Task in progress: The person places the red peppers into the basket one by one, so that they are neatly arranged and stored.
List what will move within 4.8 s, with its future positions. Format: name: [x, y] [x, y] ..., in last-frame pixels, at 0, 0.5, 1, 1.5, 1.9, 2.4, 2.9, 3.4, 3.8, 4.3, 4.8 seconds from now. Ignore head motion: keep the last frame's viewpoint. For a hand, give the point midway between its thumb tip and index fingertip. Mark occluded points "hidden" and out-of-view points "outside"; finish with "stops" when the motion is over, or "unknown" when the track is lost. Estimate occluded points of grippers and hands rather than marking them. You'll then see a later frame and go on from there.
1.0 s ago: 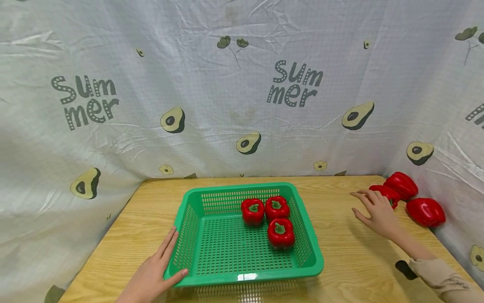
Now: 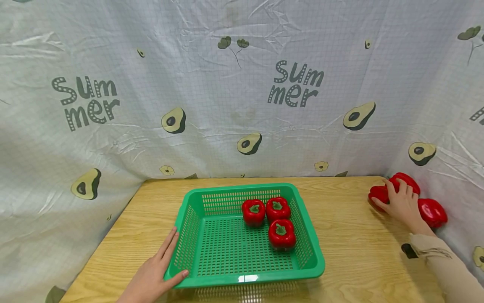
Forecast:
red bell pepper: [383, 198] [382, 197] [382, 198] [379, 199] [373, 200] [355, 201] [332, 202] [314, 201] [301, 202] [277, 206] [260, 212]
right hand: [376, 190] [377, 197] [376, 198] [373, 199] [369, 200] [350, 200] [326, 201] [308, 199] [292, 202] [269, 206] [251, 215]

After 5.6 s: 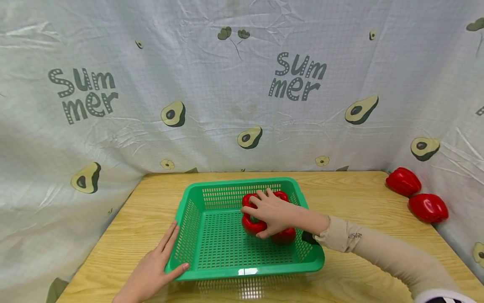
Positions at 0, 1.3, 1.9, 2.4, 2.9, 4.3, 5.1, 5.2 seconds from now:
right hand: [246, 223] [245, 235] [251, 229] [280, 223] [325, 207] [415, 201] [418, 208] [417, 208]

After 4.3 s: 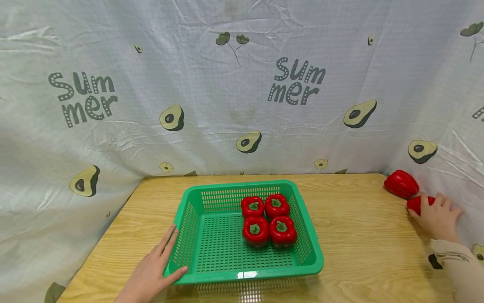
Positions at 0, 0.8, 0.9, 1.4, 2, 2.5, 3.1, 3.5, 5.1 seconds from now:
red bell pepper: [422, 206] [423, 209] [422, 209] [404, 202] [371, 191] [329, 186] [297, 192] [275, 192] [228, 204]
right hand: [413, 204] [416, 210] [415, 210] [398, 205] [365, 190] [322, 187] [287, 192] [263, 192] [220, 206]

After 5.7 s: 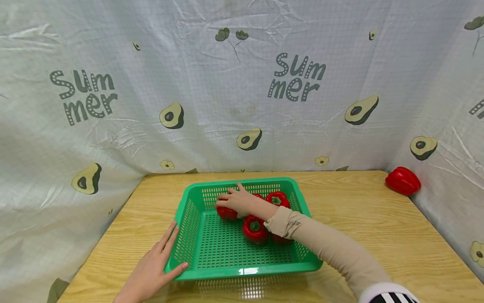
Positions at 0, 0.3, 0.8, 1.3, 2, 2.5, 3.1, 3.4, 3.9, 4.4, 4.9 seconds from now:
red bell pepper: [403, 181] [403, 181] [403, 181] [403, 181] [403, 181] [403, 181] [403, 181] [403, 179] [402, 179] [395, 180] [391, 186]
right hand: [223, 212] [223, 215] [221, 215] [222, 210] [259, 196] [314, 188] [369, 177] [386, 174] [389, 179] [387, 181] [382, 184]

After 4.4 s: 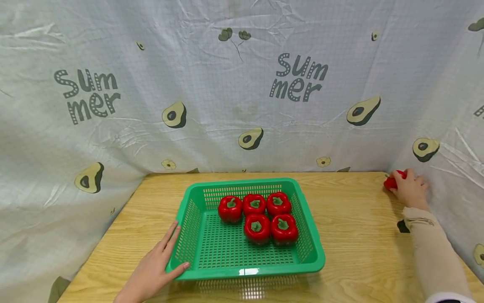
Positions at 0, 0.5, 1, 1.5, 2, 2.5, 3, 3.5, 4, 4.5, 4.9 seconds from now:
red bell pepper: [398, 181] [394, 187] [388, 183] [375, 187] [363, 189] [340, 191] [309, 194] [272, 208] [243, 221] [232, 229] [230, 229]
right hand: [389, 183] [385, 186] [378, 184] [366, 188] [355, 191] [333, 195] [300, 198] [262, 214] [234, 228] [224, 234] [222, 234]

